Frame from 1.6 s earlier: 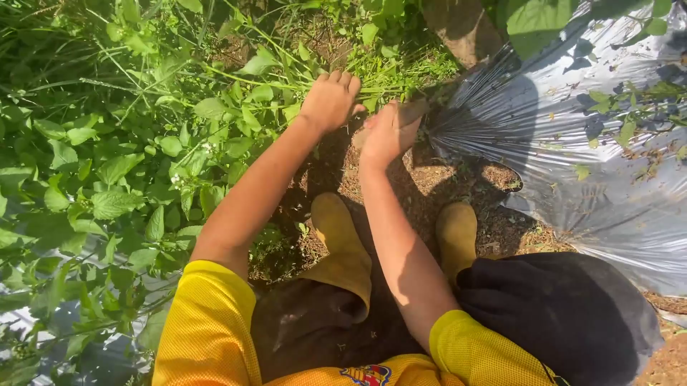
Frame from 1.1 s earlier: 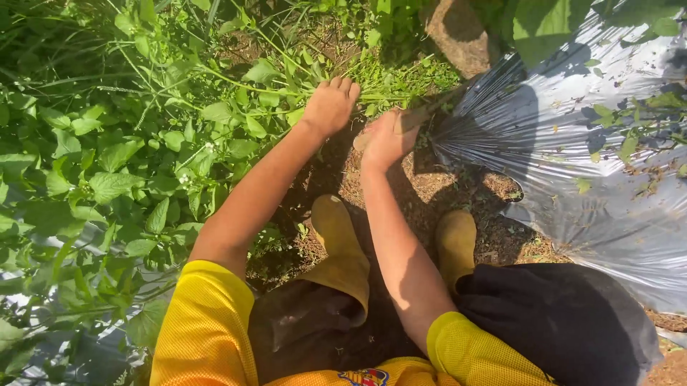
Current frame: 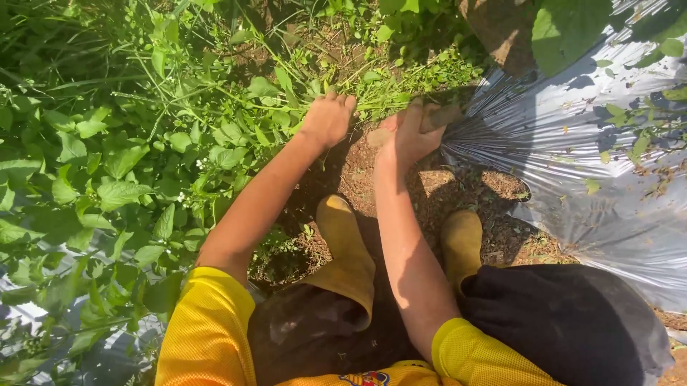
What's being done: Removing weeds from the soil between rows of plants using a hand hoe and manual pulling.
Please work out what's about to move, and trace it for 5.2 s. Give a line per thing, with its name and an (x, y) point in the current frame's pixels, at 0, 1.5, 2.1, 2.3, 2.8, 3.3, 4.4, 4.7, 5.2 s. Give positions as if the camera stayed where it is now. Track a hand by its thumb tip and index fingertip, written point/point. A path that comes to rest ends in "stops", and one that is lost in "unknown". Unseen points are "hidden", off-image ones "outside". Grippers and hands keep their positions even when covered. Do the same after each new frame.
hand hoe with wooden handle: (488, 75) (405, 73) (393, 78) (390, 77) (396, 63) (395, 65) (331, 138) (374, 104) (358, 122)
bunch of long-stemmed weeds and grass: (325, 101) (306, 115) (295, 119) (284, 118) (280, 126) (283, 135) (289, 146) (290, 147) (282, 155)
left hand: (345, 115)/(343, 113) (314, 132)/(308, 110) (302, 142)/(293, 144) (293, 139)/(291, 144) (292, 141)/(294, 141) (296, 147)/(295, 148) (299, 155)/(292, 156) (295, 154)/(290, 152) (290, 160)/(285, 158)
right hand: (416, 105)/(421, 109) (371, 114)/(376, 123) (357, 118)/(363, 126) (347, 126)/(348, 132) (354, 108)/(360, 111) (355, 105)/(357, 113) (317, 183)/(315, 183) (345, 142)/(346, 147) (331, 160)/(335, 165)

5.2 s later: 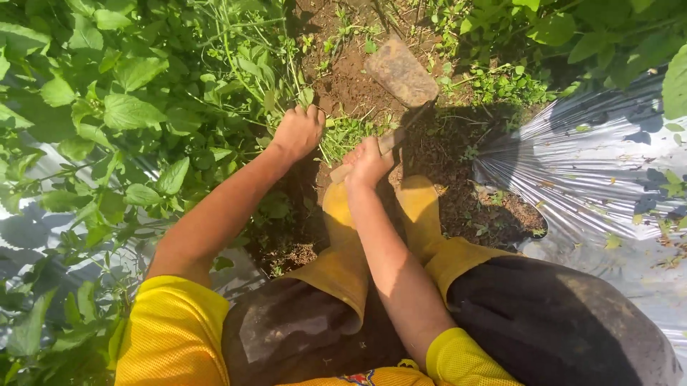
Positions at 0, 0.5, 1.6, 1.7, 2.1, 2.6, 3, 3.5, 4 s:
hand hoe with wooden handle: (406, 109) (365, 129) (340, 153) (337, 153) (388, 111) (385, 98) (372, 97) (347, 92) (331, 110)
bunch of long-stemmed weeds and grass: (309, 120) (299, 130) (290, 147) (284, 153) (277, 157) (265, 136) (283, 125) (280, 145) (282, 153)
left hand: (316, 128)/(310, 124) (301, 139)/(298, 136) (292, 151)/(285, 153) (287, 154)/(283, 154) (264, 166)/(261, 167) (263, 141)/(258, 119) (304, 105)/(291, 114) (299, 116)/(287, 128) (294, 122)/(285, 135)
right hand: (364, 141)/(367, 147) (331, 162)/(334, 162) (320, 185)/(320, 183) (319, 182)/(319, 179) (349, 146)/(353, 150) (351, 136)/(354, 135) (344, 132)/(351, 134) (324, 128)/(326, 127) (312, 149)/(314, 146)

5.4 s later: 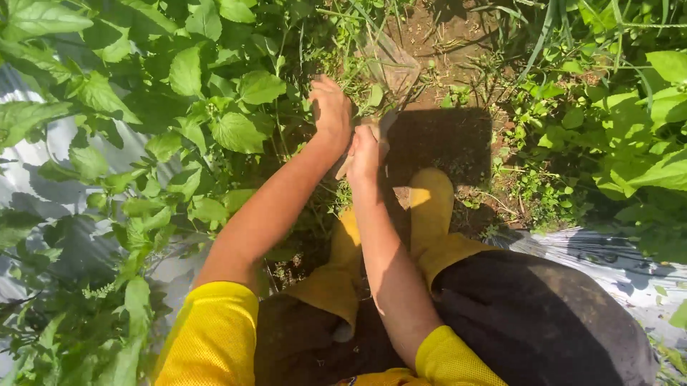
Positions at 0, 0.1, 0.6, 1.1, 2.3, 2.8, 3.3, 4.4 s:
hand hoe with wooden handle: (392, 102) (379, 104) (354, 112) (356, 125) (348, 155) (411, 119) (399, 113) (366, 179)
clump of small green weeds: (354, 77) (345, 86) (329, 100) (331, 111) (342, 136) (329, 184) (334, 186) (355, 203)
left hand: (333, 101)/(328, 82) (325, 103)/(319, 85) (320, 120)/(314, 116) (288, 114)/(292, 123) (327, 141)/(331, 120) (349, 162)/(335, 119) (336, 169)/(334, 140) (339, 224)/(339, 188)
right hand: (360, 127)/(358, 142) (348, 142)/(346, 144) (335, 149)/(337, 151) (334, 162)/(335, 165) (324, 187)/(324, 189) (370, 154)/(374, 159) (367, 149)/(367, 153) (371, 207)/(371, 211)

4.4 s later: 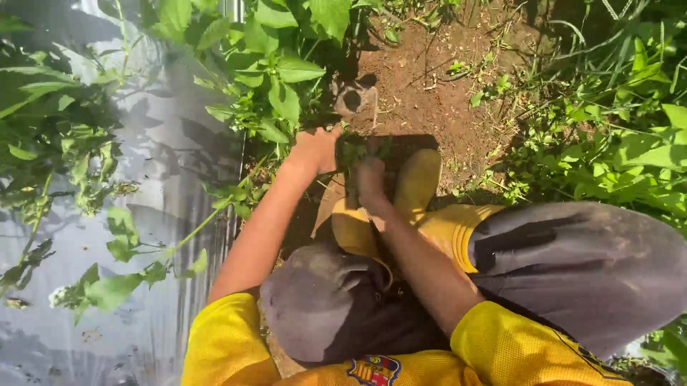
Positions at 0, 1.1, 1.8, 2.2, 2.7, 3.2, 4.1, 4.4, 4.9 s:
hand hoe with wooden handle: (367, 134) (421, 80) outside (296, 28) (312, 58) (313, 80) (309, 51) (332, 67) (307, 59)
clump of small green weeds: (346, 152) (327, 180) hidden hidden hidden hidden hidden hidden hidden
bunch of broad-leaved weeds: (279, 70) (289, 76) (326, 81) (319, 117) (327, 124) (329, 133) (327, 142) (328, 141) (320, 150)
left hand: (323, 163)/(337, 130) (304, 107)/(286, 114) (323, 75)/(335, 53) (339, 106)/(334, 104) (343, 114)/(343, 114) (351, 126)/(350, 124) (351, 135)/(349, 137) (351, 141)/(352, 140) (348, 145)/(351, 141)
right hand: (359, 163)/(357, 167) (392, 116)/(393, 119) (400, 15)/outside (355, 72)/(359, 68) (369, 69)/(381, 67) (360, 90)/(353, 90) (369, 85)/(375, 82) (373, 107)/(375, 107) (351, 111)/(356, 109)

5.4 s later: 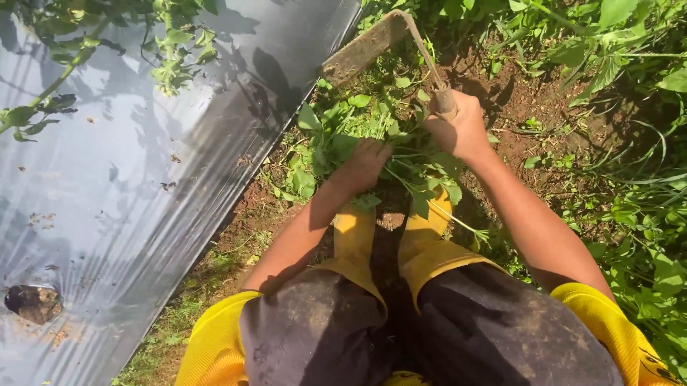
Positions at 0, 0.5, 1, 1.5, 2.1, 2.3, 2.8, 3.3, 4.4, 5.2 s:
hand hoe with wooden handle: (403, 45) (398, 69) (446, 39) (457, 45) (479, 84) (470, 99) (454, 111) (474, 49) (472, 85) (505, 72)
bunch of broad-leaved weeds: (363, 148) (347, 168) (275, 215) (254, 230) stops
left hand: (381, 156)/(390, 155) (359, 181)/(367, 173) (281, 225)/(281, 225) (373, 153)/(344, 140) (399, 142)/(392, 113) (395, 136)/(392, 131) (393, 134)/(392, 131) (387, 119)/(364, 106) (341, 159)/(334, 162) (390, 103)/(373, 100)
right hand: (431, 120)/(437, 124) (430, 142)/(438, 142) (462, 122)/(467, 120) (455, 124)/(458, 121) (469, 147)/(472, 145) (466, 159)/(469, 156) (453, 170)/(457, 171) (458, 117)/(462, 112) (444, 141)/(454, 140) (463, 121)/(474, 121)

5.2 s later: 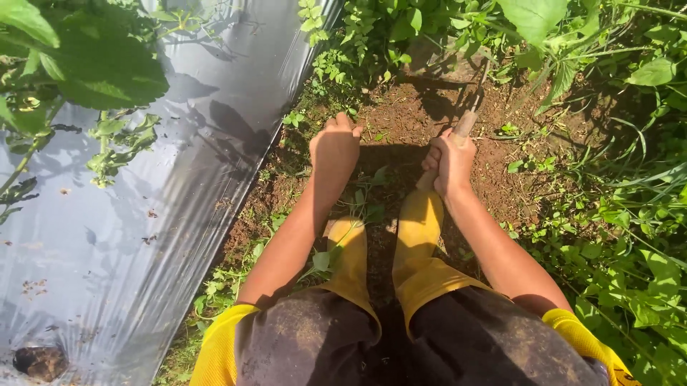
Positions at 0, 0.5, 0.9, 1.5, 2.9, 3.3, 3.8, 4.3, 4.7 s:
hand hoe with wooden handle: (467, 91) (444, 106) (447, 112) (447, 114) (441, 90) (448, 19) outside (414, 11) (437, 4)
small weed sprig with serrated leaves: (333, 66) (333, 66) (333, 66) (333, 66) (333, 66) (332, 55) (328, 67) (352, 93) (340, 56)
left hand: (361, 131)/(343, 130) (349, 95)/(355, 94) (344, 95)/(351, 96) (323, 100)/(343, 102) (350, 102)/(344, 85) (339, 52)/(334, 73) (336, 71)/(336, 82) (359, 92)/(356, 79) (322, 50)/(341, 51)
right hand: (433, 142)/(443, 141) (420, 160)/(428, 156) (426, 157)/(432, 162) (424, 162)/(433, 161) (420, 151)/(431, 150) (433, 107)/(445, 114) (410, 77)/(423, 84) (421, 94)/(428, 101) (428, 96)/(434, 97)

